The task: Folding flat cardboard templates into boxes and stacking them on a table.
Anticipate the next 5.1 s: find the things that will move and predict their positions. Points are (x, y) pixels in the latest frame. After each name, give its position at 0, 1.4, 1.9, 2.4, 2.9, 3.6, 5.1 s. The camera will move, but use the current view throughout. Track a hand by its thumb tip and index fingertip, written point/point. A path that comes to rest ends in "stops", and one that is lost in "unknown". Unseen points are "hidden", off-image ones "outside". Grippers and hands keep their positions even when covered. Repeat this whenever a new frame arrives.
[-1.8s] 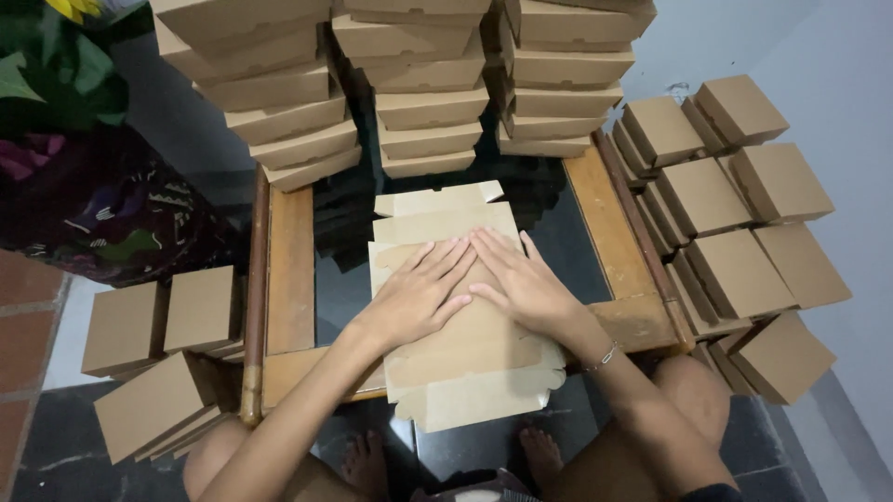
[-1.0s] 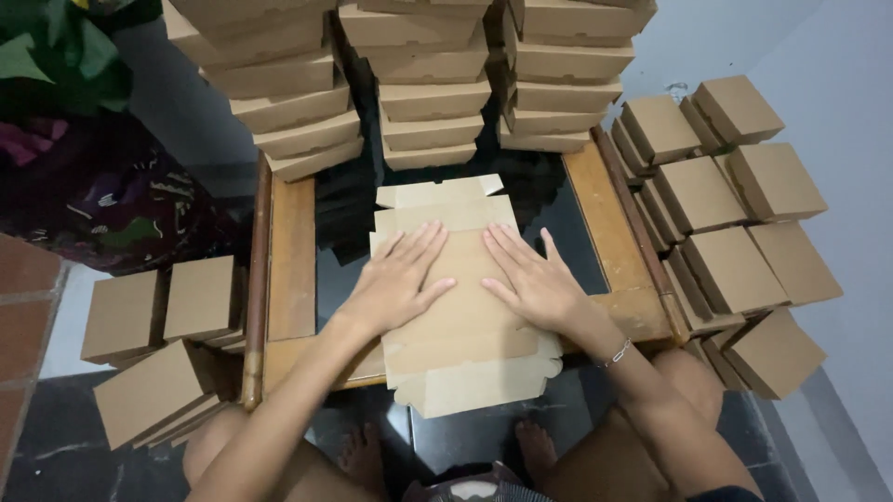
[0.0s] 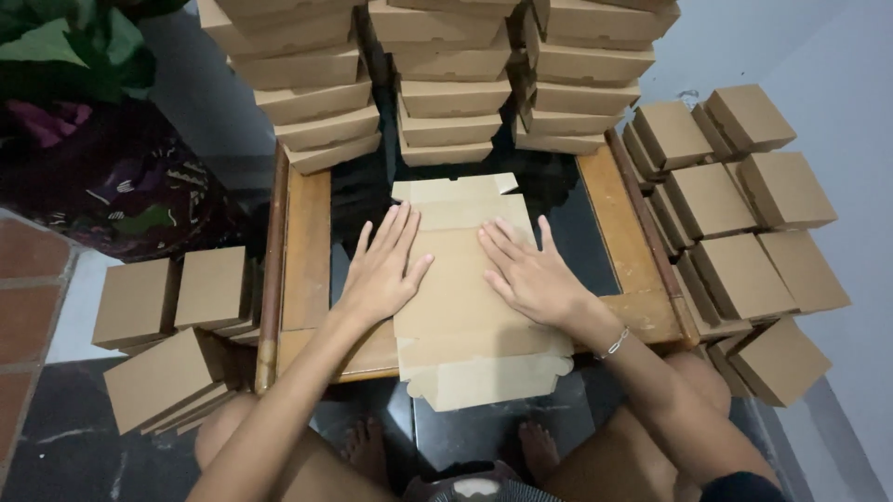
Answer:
left hand: (430, 256)/(415, 212) (440, 264)/(387, 182) (438, 265)/(388, 182) (438, 262)/(391, 183) (440, 264)/(391, 184) (433, 265)/(387, 187) (437, 258)/(442, 229)
right hand: (488, 274)/(480, 235) (454, 266)/(427, 238) (481, 261)/(454, 235) (526, 257)/(504, 235) (509, 257)/(501, 239) (419, 259)/(409, 240) (520, 249)/(506, 227)

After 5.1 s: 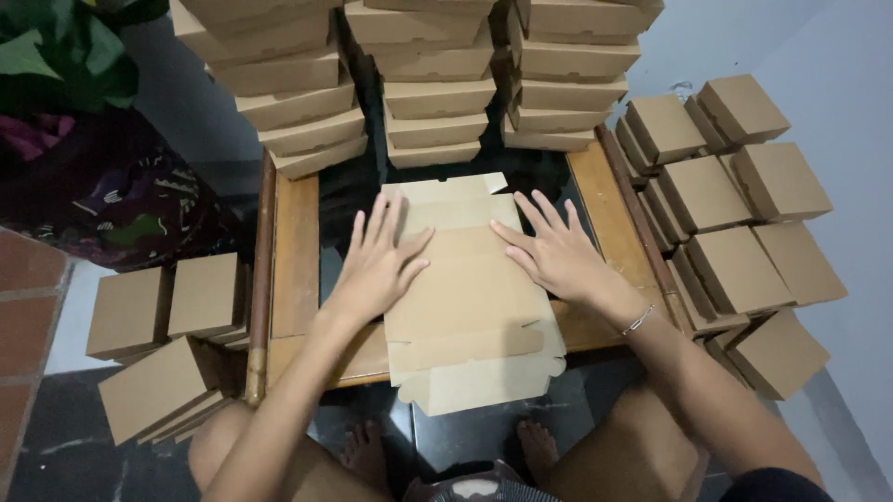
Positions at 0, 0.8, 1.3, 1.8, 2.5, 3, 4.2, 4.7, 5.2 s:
flat cardboard box template: (460, 294) (463, 293) (459, 293) (456, 301) (443, 254) (424, 213) (455, 304) (461, 306) (462, 308)
left hand: (426, 261)/(430, 231) (470, 284)/(440, 230) (376, 264)/(395, 231) (401, 296)/(412, 250) (386, 239)/(391, 263) (364, 251)/(387, 247) (408, 252)/(393, 218) (437, 285)/(418, 250) (442, 290)/(421, 250)
right hand: (509, 249)/(494, 227) (513, 248)/(496, 224) (529, 238)/(515, 203) (525, 252)/(513, 232) (536, 238)/(524, 219) (517, 258)/(513, 249) (451, 219)/(448, 197) (438, 224)/(425, 186) (437, 221)/(430, 190)

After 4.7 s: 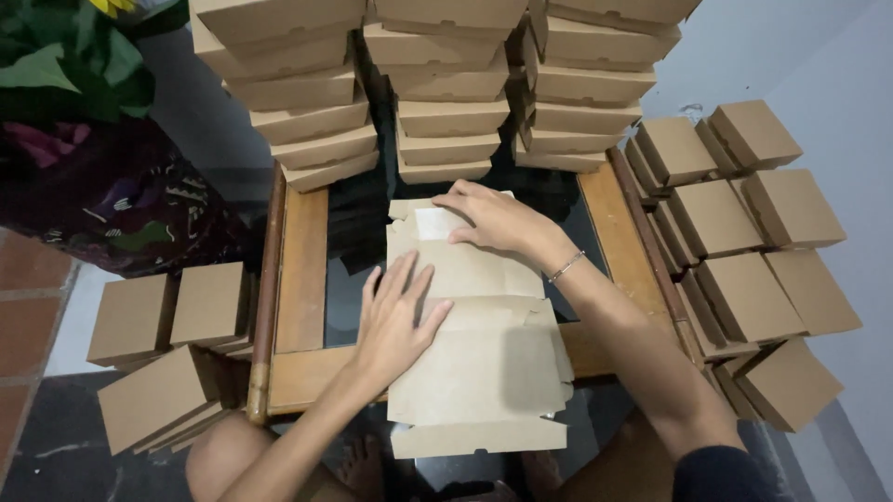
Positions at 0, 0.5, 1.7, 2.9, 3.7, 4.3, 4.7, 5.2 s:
flat cardboard box template: (472, 328) (473, 330) (475, 343) stops
left hand: (448, 305)/(430, 269) (453, 310)/(433, 269) (454, 311)/(432, 272) (482, 309)/(444, 241) (526, 325)/(484, 240) (547, 326)/(508, 238) (518, 322)/(488, 242) (472, 317)/(441, 236)
right hand: (451, 244)/(439, 205) (450, 241)/(444, 209) (465, 248)/(449, 248) (488, 286)/(459, 250) (507, 279)/(500, 245) (508, 279)/(515, 252) stops

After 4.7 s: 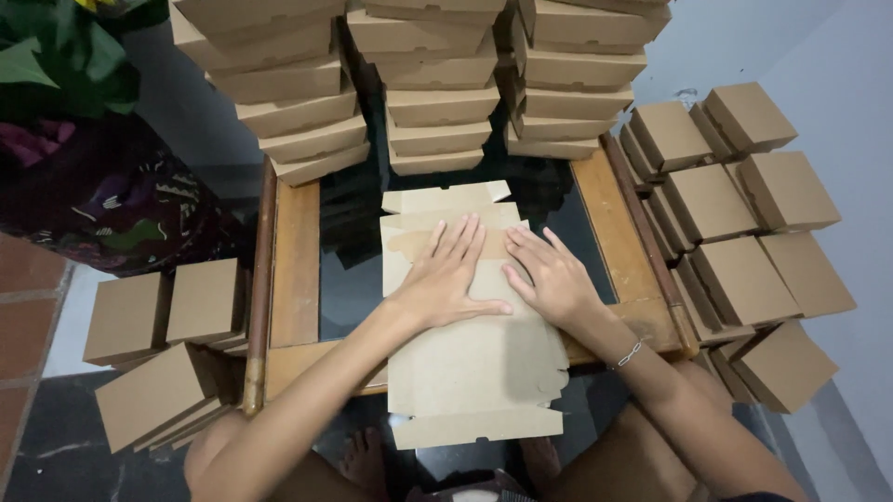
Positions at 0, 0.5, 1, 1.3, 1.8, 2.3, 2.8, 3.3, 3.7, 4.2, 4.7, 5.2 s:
left hand: (511, 311)/(480, 231) (464, 307)/(433, 226) (423, 287)/(405, 222) (422, 285)/(401, 217) (420, 286)/(397, 216) (418, 284)/(393, 217) (418, 283)/(395, 218) (417, 282)/(395, 219) (419, 281)/(394, 218) (418, 281)/(394, 220) (407, 247)/(404, 231) (417, 246)/(415, 235)
right hand: (502, 270)/(509, 242) (500, 268)/(506, 242) (498, 269)/(493, 239) (468, 267)/(466, 239) (432, 263)/(428, 237) (412, 260)/(397, 230) (449, 259)/(437, 233) (498, 255)/(484, 231) (508, 255)/(494, 229) (522, 261)/(526, 218) (540, 274)/(536, 246) (548, 355)/(559, 332)

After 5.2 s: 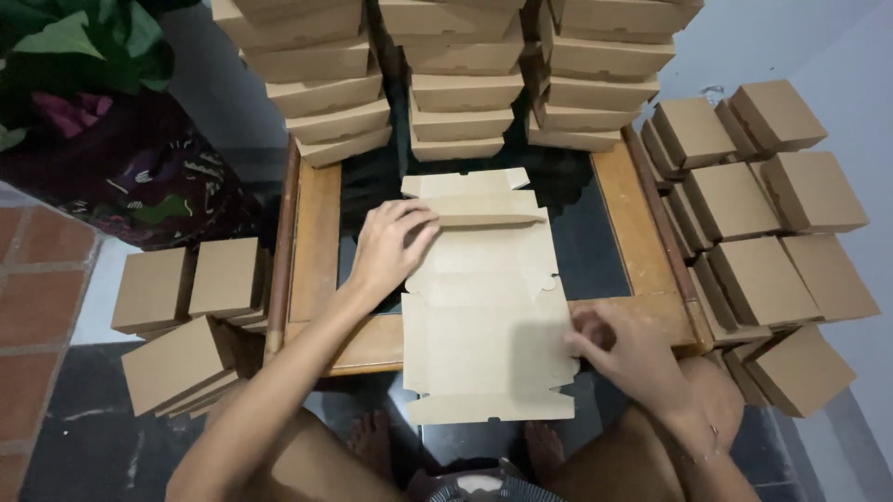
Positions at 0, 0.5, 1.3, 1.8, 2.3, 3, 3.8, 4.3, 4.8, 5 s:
flat cardboard box template: (484, 310) (480, 290) (539, 223) (531, 259) (531, 256) (529, 252) (531, 254) stops
left hand: (438, 230)/(436, 219) (395, 191)/(400, 191) (404, 253)/(406, 224) (432, 327)/(430, 282) (440, 310)/(429, 299) (441, 278)/(424, 288) (439, 281)/(434, 230) (428, 271)/(433, 229) stops
right hand: (565, 342)/(577, 320) (556, 409)/(570, 334) (685, 158)/(691, 140) (460, 288)/(456, 245) (456, 289)/(446, 256) (453, 289)/(444, 259) (448, 297)/(446, 253) (437, 303)/(439, 245) (421, 307)/(434, 246) (417, 306)/(433, 240)

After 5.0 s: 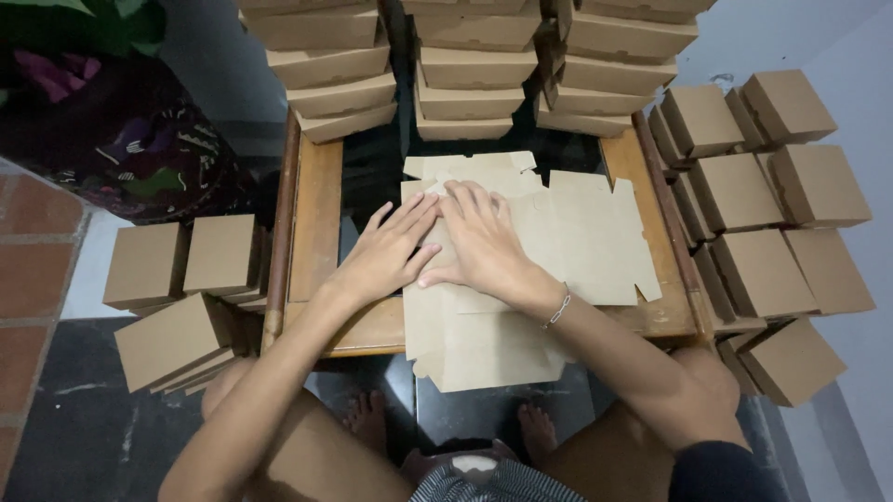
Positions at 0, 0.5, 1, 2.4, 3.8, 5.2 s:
flat cardboard box template: (539, 241) (546, 239) (545, 236) (536, 233) (535, 212) (531, 204)
left hand: (436, 249)/(436, 206) (437, 250)/(442, 201) (443, 244)/(443, 208) (445, 277)/(447, 273) (442, 251)/(452, 237) (446, 247)/(432, 234)
right hand: (424, 285)/(442, 218) (458, 283)/(472, 205) (428, 286)/(431, 200) (507, 314)/(499, 264) (517, 265)/(501, 246) (482, 241)/(483, 221)

